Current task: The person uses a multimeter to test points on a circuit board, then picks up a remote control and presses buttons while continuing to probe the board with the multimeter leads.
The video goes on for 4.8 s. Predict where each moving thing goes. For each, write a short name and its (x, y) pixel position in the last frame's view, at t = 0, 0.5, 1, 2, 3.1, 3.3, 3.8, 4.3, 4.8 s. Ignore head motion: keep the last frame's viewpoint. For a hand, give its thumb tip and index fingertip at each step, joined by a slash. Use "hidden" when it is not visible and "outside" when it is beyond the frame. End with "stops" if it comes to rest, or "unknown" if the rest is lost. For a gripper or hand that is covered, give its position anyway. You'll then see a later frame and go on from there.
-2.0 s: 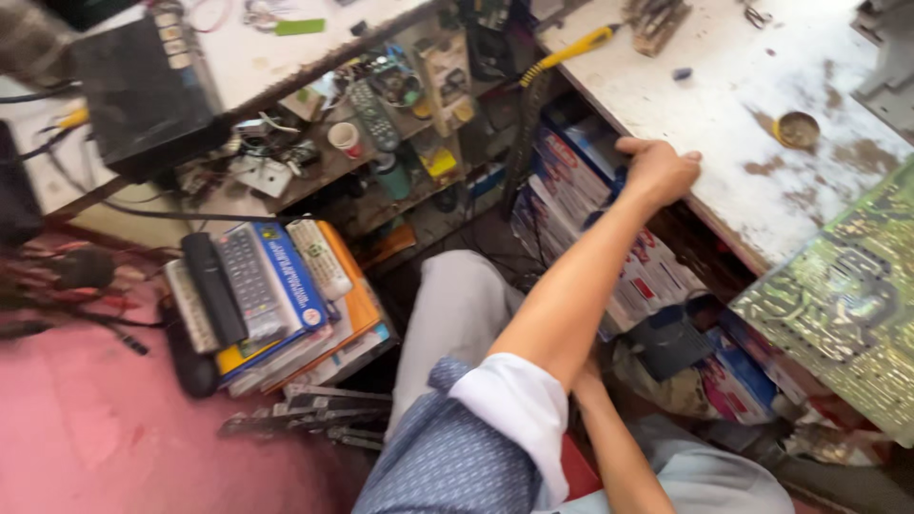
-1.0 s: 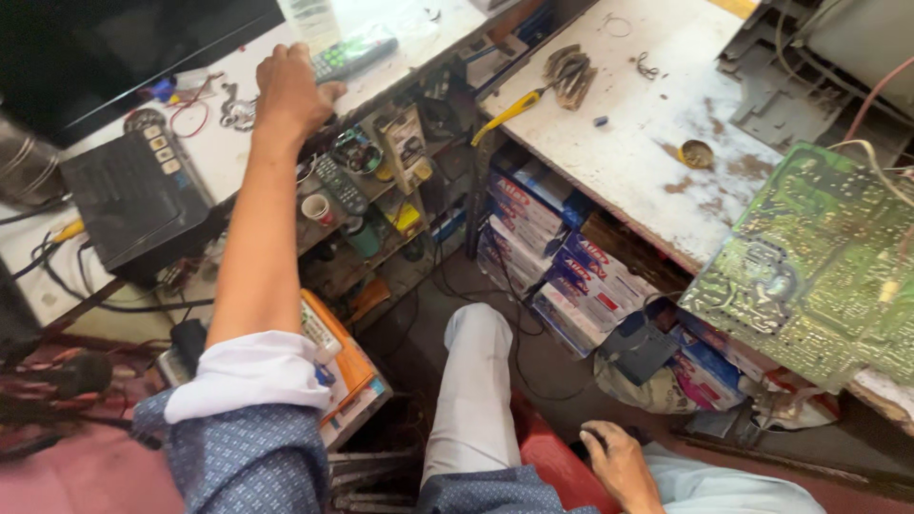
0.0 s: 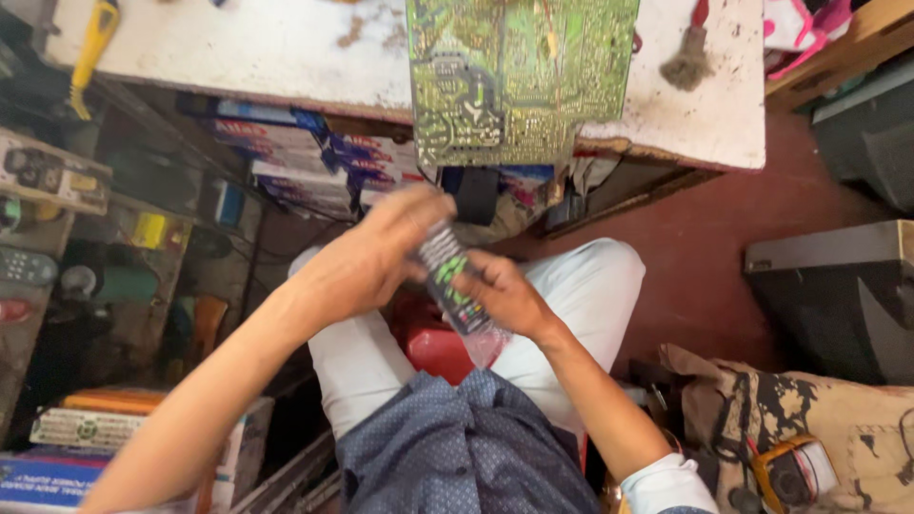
plastic-wrapped remote control with green buttons: (453, 278) (492, 254) (488, 270) (483, 279) (354, 249) outside hidden hidden hidden
left hand: (419, 278)/(434, 213) (489, 324)/(497, 309) (478, 332)/(490, 334) (484, 344)/(495, 334) (381, 312)/(362, 279) (114, 284)/(71, 273) outside (91, 274)/(65, 269) (385, 228)/(381, 228)
right hand: (452, 278)/(440, 275) (502, 238)/(484, 226) (492, 225)/(476, 227) (485, 235)/(473, 237) (436, 228)/(421, 226) (447, 241)/(438, 242) (469, 270)/(464, 267) (494, 267)/(490, 266) (668, 445)/(667, 440)

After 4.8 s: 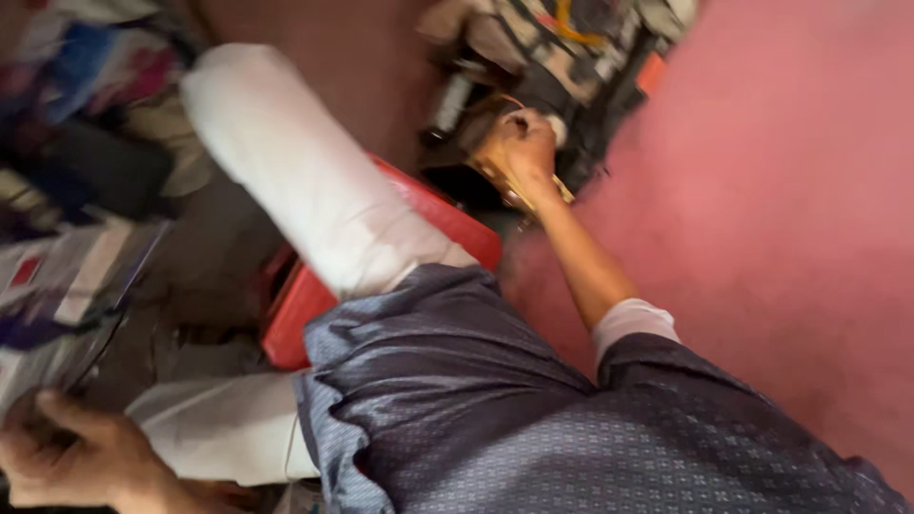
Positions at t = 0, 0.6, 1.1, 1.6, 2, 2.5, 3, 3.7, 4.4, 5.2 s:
yellow analog multimeter: (583, 17) (583, 17) outside outside outside (309, 44) outside outside outside outside
left hand: (59, 409)/(62, 406) (105, 370)/(99, 377) (176, 390)/(160, 391) (252, 266)/(236, 251) (356, 114)/(300, 3) (243, 70)/(249, 14) outside outside outside outside
right hand: (504, 120)/(500, 117) (568, 37)/(589, 24) outside outside (403, 136)/outside (487, 105)/outside (408, 109)/(397, 104) outside outside outside

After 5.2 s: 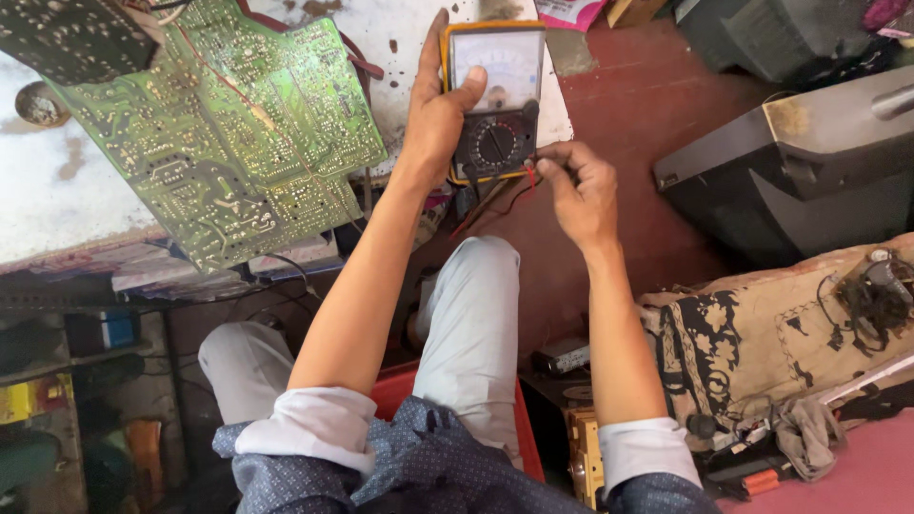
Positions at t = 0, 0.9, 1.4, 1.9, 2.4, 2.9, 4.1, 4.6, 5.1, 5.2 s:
yellow analog multimeter: (493, 100) (463, 75) stops
black test probe with lead: hidden hidden hidden hidden (497, 190) (545, 322) outside outside outside outside
left hand: (479, 74)/(442, 12) (444, 69)/(425, 18) (458, 302)/(463, 294) (395, 323)/(401, 318) (437, 314)/(440, 288) (508, 289)/(503, 277) outside/(20, 253) outside outside outside
right hand: (550, 160)/(551, 151) (483, 110)/(492, 97) (478, 111)/(487, 96) (482, 150)/(501, 139) (478, 188)/(488, 186) (537, 313)/(545, 305) outside outside outside outside

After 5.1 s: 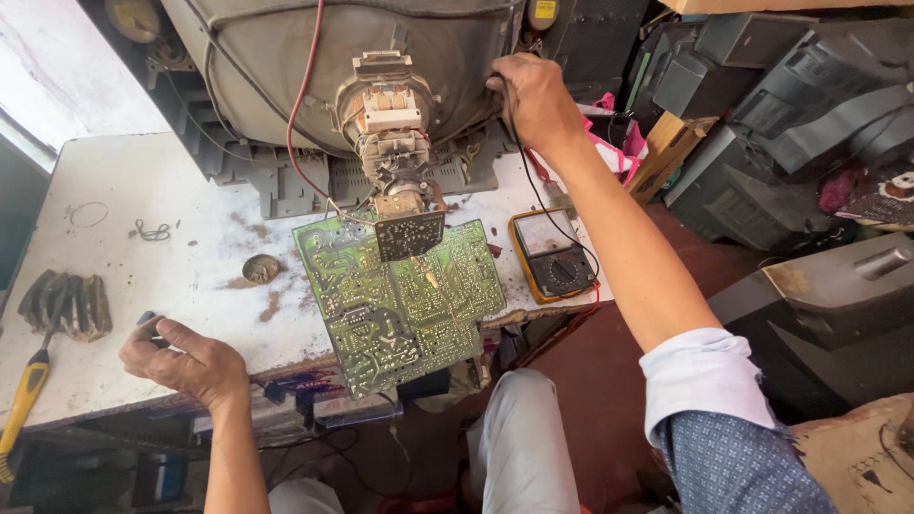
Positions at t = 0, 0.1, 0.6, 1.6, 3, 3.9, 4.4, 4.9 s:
black test probe with lead: (497, 79) (491, 84) (500, 97) hidden hidden hidden hidden hidden
red test probe with lead: hidden hidden hidden hidden (589, 324) (480, 354) (396, 297) (378, 259)
left hand: (162, 320)/(158, 324) (161, 320)/(157, 323) (162, 320)/(158, 322) (145, 327)/(136, 326) (176, 318)/(173, 320) (182, 315)/(182, 313) (188, 314)/(194, 314) (191, 312)/(198, 315)
right hand: (501, 77)/(490, 73) (499, 84)/(484, 79) (487, 108)/(486, 84) (575, 349)/(587, 322) (601, 342)/(607, 332) (490, 367)/(500, 355) (408, 310)/(412, 301) (383, 269)/(387, 265)

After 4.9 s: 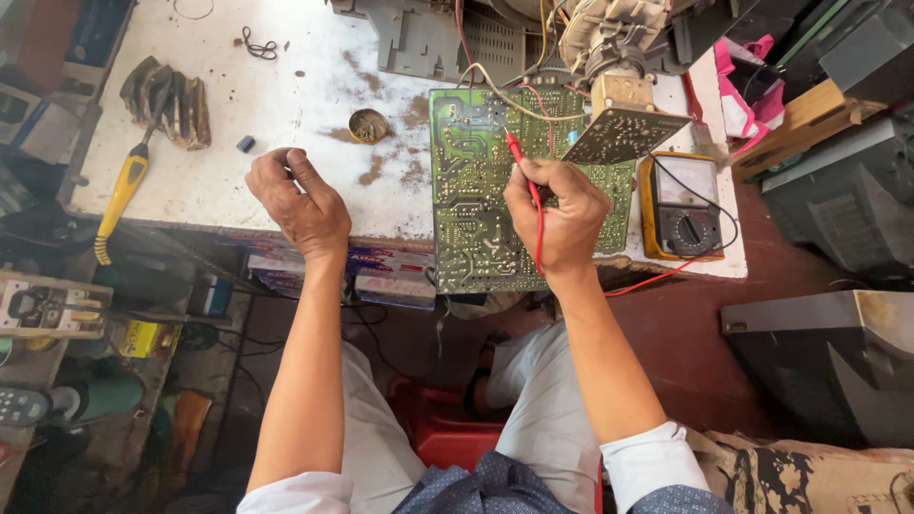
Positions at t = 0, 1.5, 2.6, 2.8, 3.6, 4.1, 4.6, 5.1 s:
red test probe with lead: (517, 154) (502, 144) (570, 183) (558, 188) (514, 172) (487, 147) (488, 148) (532, 174)
left hand: (295, 151)/(298, 156) (276, 163)/(281, 165) (293, 152)/(299, 159) stops
right hand: (517, 168)/(526, 164) (494, 163)/(502, 159) (572, 200)/(586, 193) (562, 211)/(574, 202) (516, 191)/(530, 182) (489, 167)/(497, 159) (493, 170)/(501, 165) (535, 194)/(546, 194)

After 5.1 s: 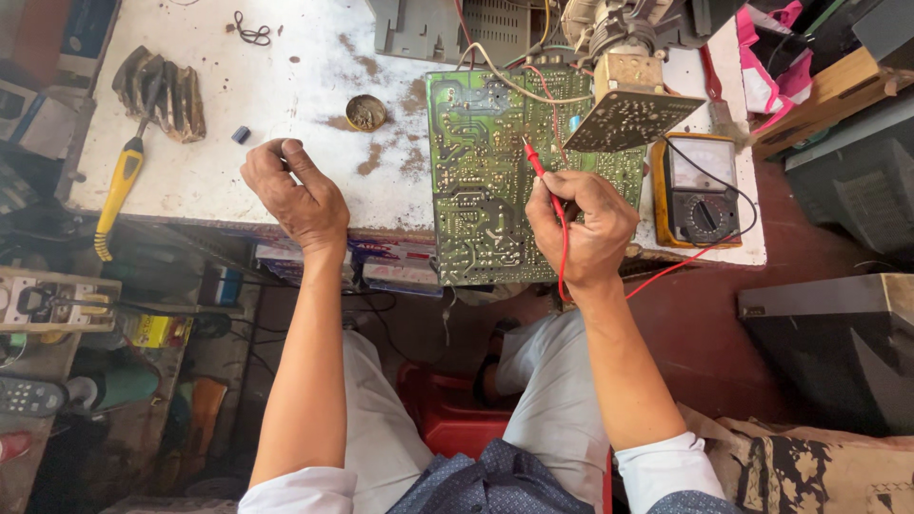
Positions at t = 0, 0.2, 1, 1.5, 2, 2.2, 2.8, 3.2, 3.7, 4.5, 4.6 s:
red test probe with lead: (536, 161) (527, 158) (512, 150) stops
left hand: (290, 142)/(295, 149) (288, 142)/(297, 150) (276, 148)/(274, 149) (269, 155)/(275, 154) (285, 143)/(287, 154) stops
right hand: (539, 182)/(551, 182) (530, 179)/(540, 173) (507, 172)/(518, 171) stops

